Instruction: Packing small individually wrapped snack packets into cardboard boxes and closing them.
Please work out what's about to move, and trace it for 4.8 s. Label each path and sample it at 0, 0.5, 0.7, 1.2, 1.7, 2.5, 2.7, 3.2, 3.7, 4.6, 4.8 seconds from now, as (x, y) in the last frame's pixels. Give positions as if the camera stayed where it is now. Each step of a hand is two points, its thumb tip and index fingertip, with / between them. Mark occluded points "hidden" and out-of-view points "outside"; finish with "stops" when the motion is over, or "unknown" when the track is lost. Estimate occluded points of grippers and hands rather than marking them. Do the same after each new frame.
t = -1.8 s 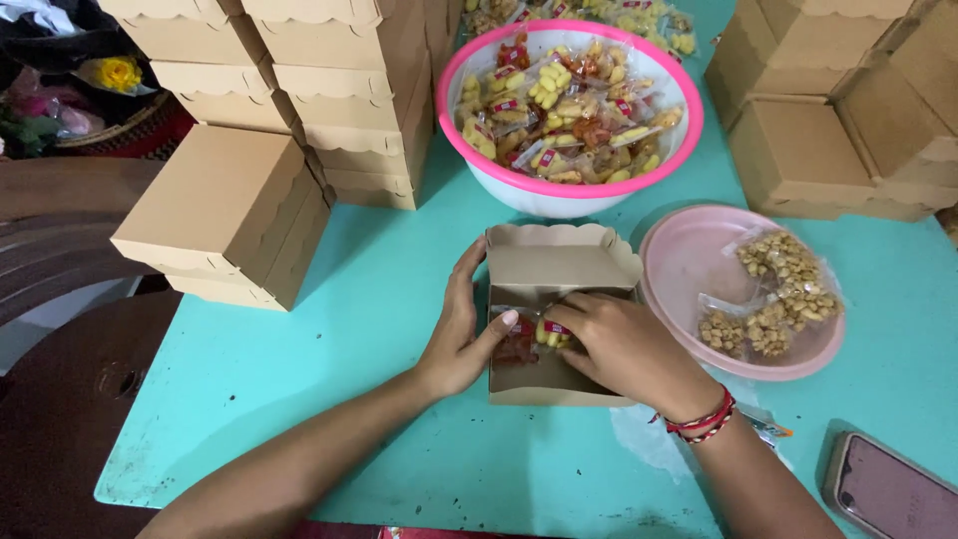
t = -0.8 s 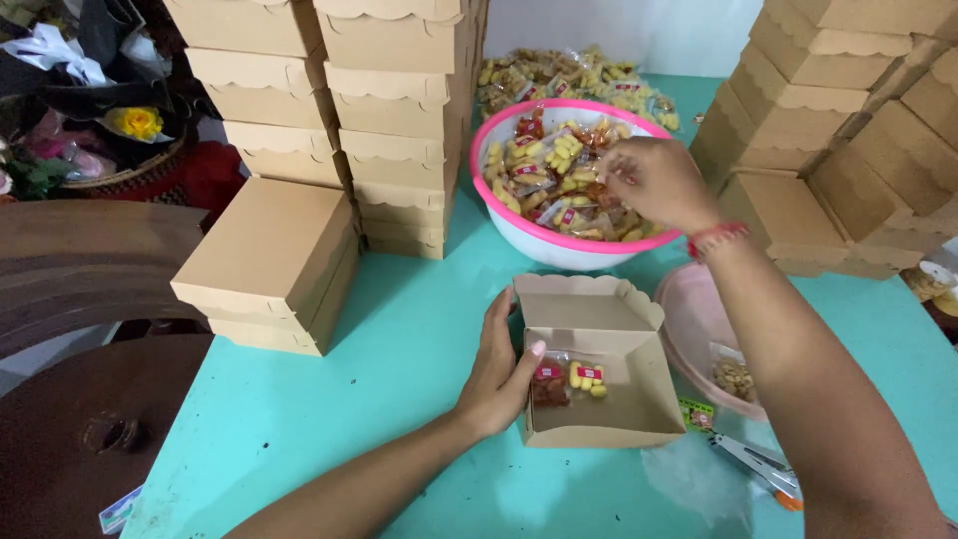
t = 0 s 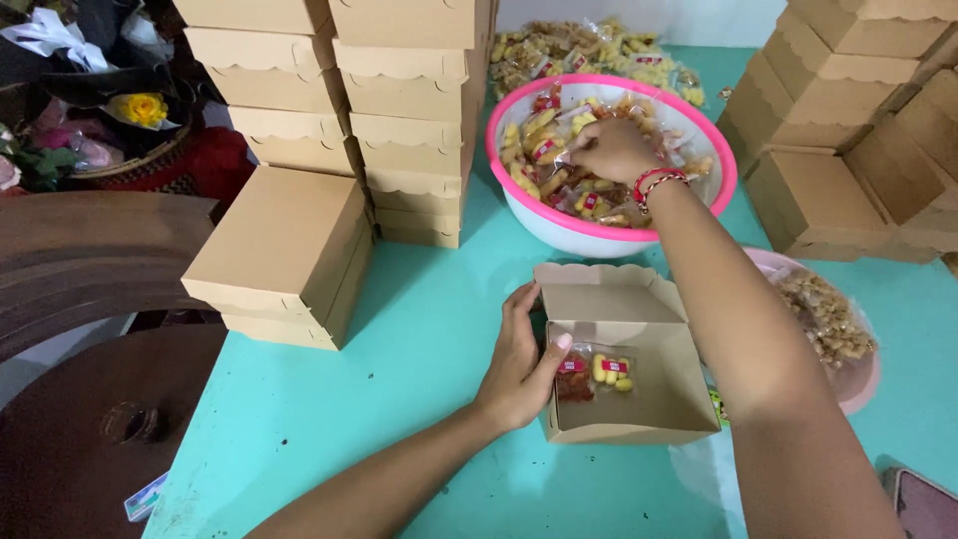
brown cardboard box with scalloped lid: (621, 359) (625, 364) (629, 365) (641, 358) stops
packet of golden curved crackers: (557, 154) (585, 130) (614, 118) (643, 368) (618, 348) (630, 362) (632, 364) (625, 383) (623, 386) (629, 377) (635, 372)
left hand: (564, 334)/(540, 283) (569, 337)/(539, 283) (566, 342)/(536, 282) (625, 405)/(617, 373) (597, 363)/(593, 347) (608, 376)/(608, 350) (613, 379)/(613, 355) (618, 381)/(612, 357) (606, 372)/(609, 369) (622, 394)/(611, 350) (619, 394)/(612, 373)
right hand: (567, 159)/(570, 155) (613, 123)/(606, 128) (650, 119)/(653, 130) (663, 332)/(647, 325) (634, 369)/(651, 311) (661, 350)/(656, 324) (665, 343)/(659, 342) (651, 359)/(644, 363) (647, 365)/(640, 366) (662, 360)/(657, 361) (671, 352)/(668, 354)

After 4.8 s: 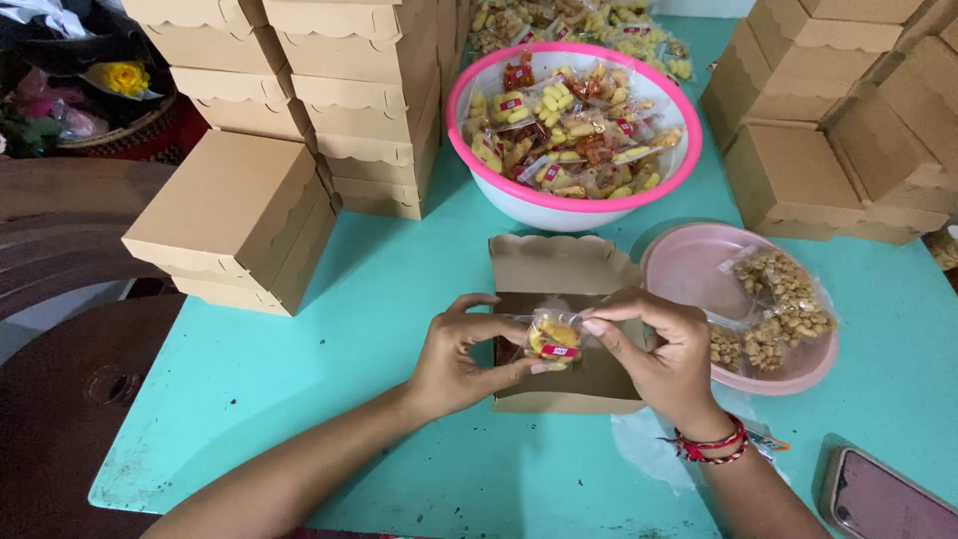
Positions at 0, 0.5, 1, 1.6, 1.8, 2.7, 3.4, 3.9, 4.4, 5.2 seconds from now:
packet of golden curved crackers: (555, 340) (553, 340) (545, 344) (538, 351) (538, 352) (540, 351) (541, 340) (552, 323) (574, 324) (597, 347)
left hand: (542, 362)/(536, 341) (549, 358)/(543, 339) (533, 345)/(529, 331) (530, 352)/(526, 341) (529, 353)/(525, 341) (536, 350)/(539, 340) (542, 359)/(536, 303) (534, 353)/(534, 316) (525, 336)/(523, 288) (519, 324)/(499, 258)
right hand: (588, 321)/(586, 323) (571, 339)/(568, 322) (568, 344)/(564, 333) (558, 352)/(554, 340) (557, 353)/(555, 342) (549, 352)/(545, 349) (562, 343)/(555, 337) (559, 343)/(571, 285) (573, 368)/(583, 269) (589, 380)/(598, 324)

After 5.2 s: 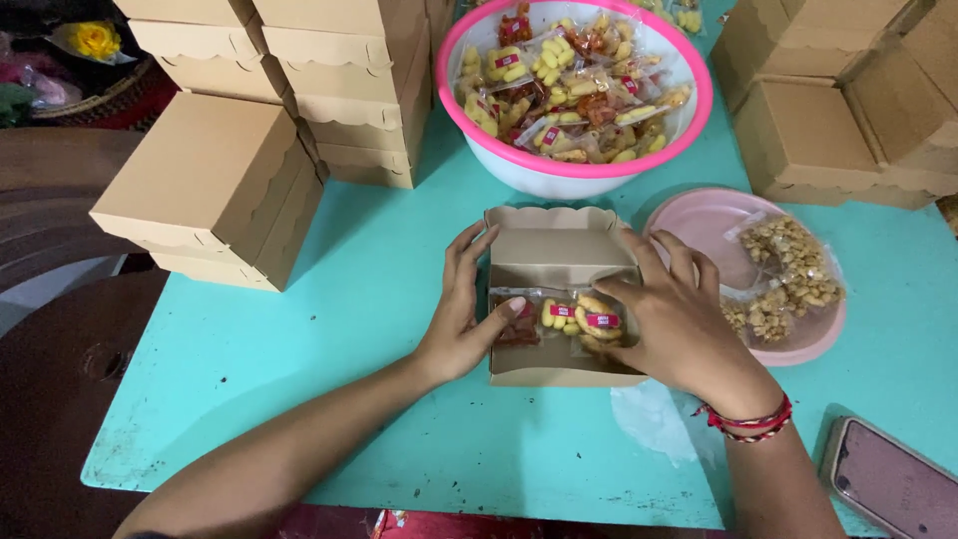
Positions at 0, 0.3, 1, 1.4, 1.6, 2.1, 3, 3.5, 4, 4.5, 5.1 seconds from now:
brown cardboard box with scalloped lid: (564, 299) (563, 299) (563, 298) (567, 304) (566, 311) (539, 324) (543, 271) (544, 287) (545, 285) (545, 299) (541, 316)
packet of golden curved crackers: (599, 320) (598, 320) (598, 319) (573, 316) (573, 316) (573, 316) (573, 316) (573, 316) (573, 316) (573, 316) hidden
left hand: (518, 297)/(496, 227) (516, 297)/(495, 228) (509, 290)/(470, 221) (478, 235)/(453, 227) (446, 214)/(449, 235) (447, 301)/(455, 276) (462, 231)/(462, 197) (466, 252)/(466, 218) (463, 239)/(467, 216) (465, 263)/(472, 235) (484, 336)/(511, 248)
right hand: (591, 354)/(600, 296) (596, 355)/(600, 287) (594, 348)/(593, 301) (623, 261)/(640, 230) (624, 259)/(626, 230) (628, 278)/(612, 218) (626, 265)/(624, 220) (633, 262)/(625, 234) (631, 263)/(624, 232) (704, 261)/(612, 232) (606, 318)/(585, 266)

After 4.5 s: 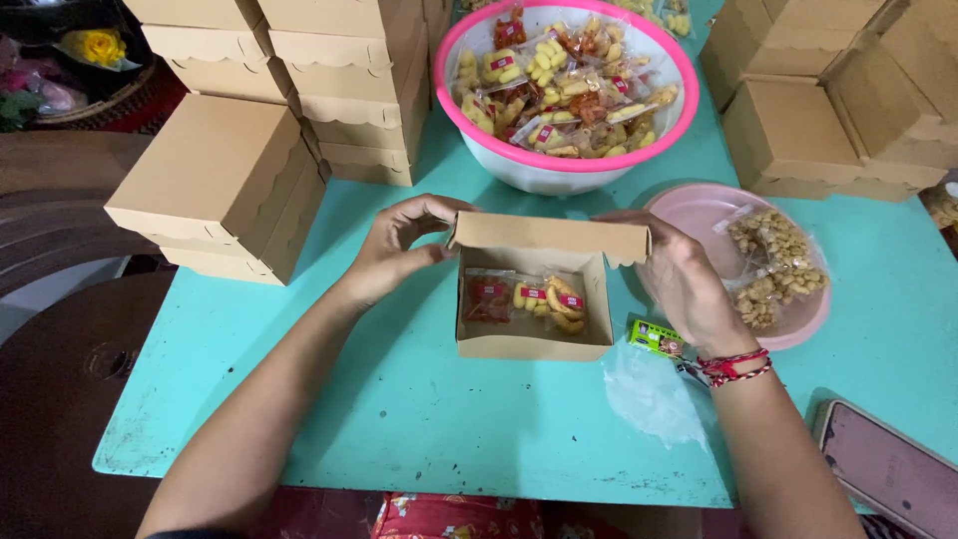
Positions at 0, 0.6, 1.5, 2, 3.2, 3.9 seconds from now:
brown cardboard box with scalloped lid: (537, 284) (534, 300) (534, 301) (535, 302) (147, 129) (160, 131)
left hand: (461, 252)/(467, 225) (479, 320)/(504, 238) (483, 342)/(504, 243) (479, 351)/(503, 236) (190, 215)/outside (229, 215)/(26, 165)
right hand: (686, 244)/(601, 222) (595, 301)/(576, 253) (577, 345)/(557, 254) (577, 347)/(554, 256) (594, 282)/(586, 222) (581, 290)/(579, 231)

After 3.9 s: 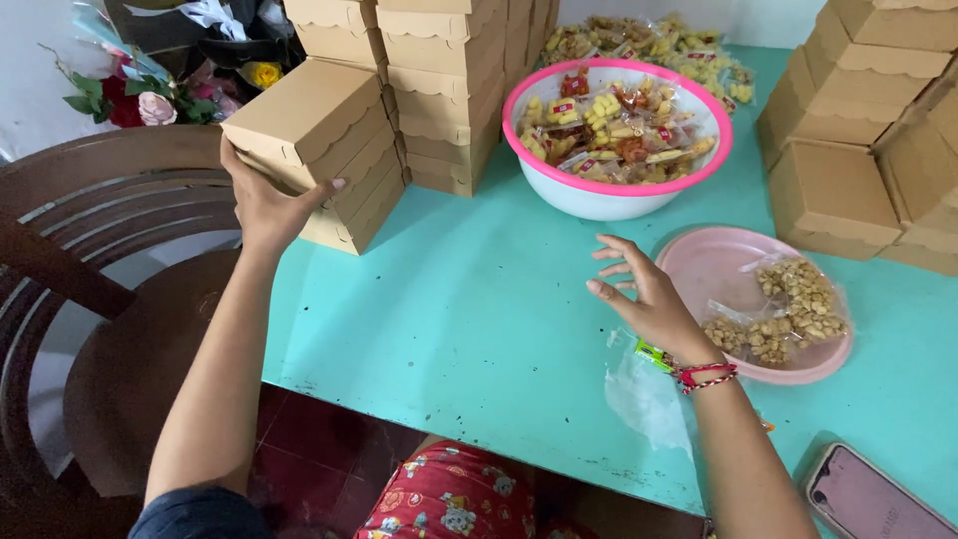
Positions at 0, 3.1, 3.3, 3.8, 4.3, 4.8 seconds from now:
brown cardboard box with scalloped lid: (832, 196) (853, 165) (835, 120) (553, 262) (566, 275) (566, 270)
left hand: (333, 187)/(223, 133) (444, 409)/(446, 390) (478, 408)/(481, 392) (494, 258)/(486, 190) (500, 278)/(517, 230) (486, 285)/(517, 225)
right hand: (588, 283)/(597, 239) (809, 194)/(922, 160) (820, 195)/(931, 143) (603, 285)/(608, 218) (623, 279)/(621, 233) (662, 266)/(638, 246)

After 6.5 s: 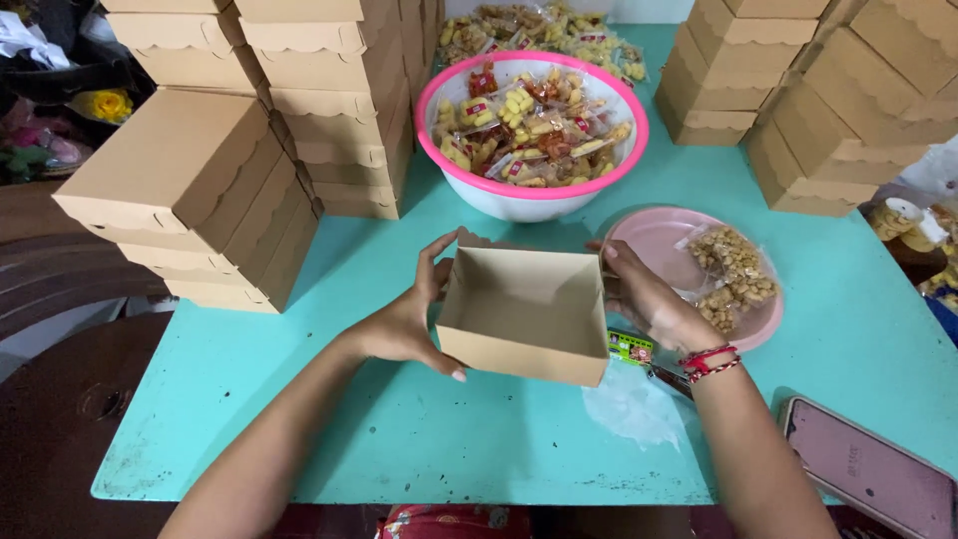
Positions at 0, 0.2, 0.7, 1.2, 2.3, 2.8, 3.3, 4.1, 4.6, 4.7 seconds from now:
left hand: (469, 386)/(460, 231) (475, 385)/(457, 231) (475, 406)/(455, 236) (488, 388)/(465, 243) (483, 400)/(462, 242) (480, 405)/(457, 237) (479, 408)/(464, 246) (476, 405)/(476, 259) (477, 395)/(469, 248) (477, 395)/(467, 251)
right hand: (612, 249)/(591, 247) (620, 245)/(597, 233) (604, 250)/(593, 231) (613, 242)/(591, 244) (591, 256)/(570, 246) (595, 258)/(586, 244) (595, 259)/(589, 237) (588, 261)/(569, 257) (591, 210)/(586, 198) (575, 171)/(571, 166)

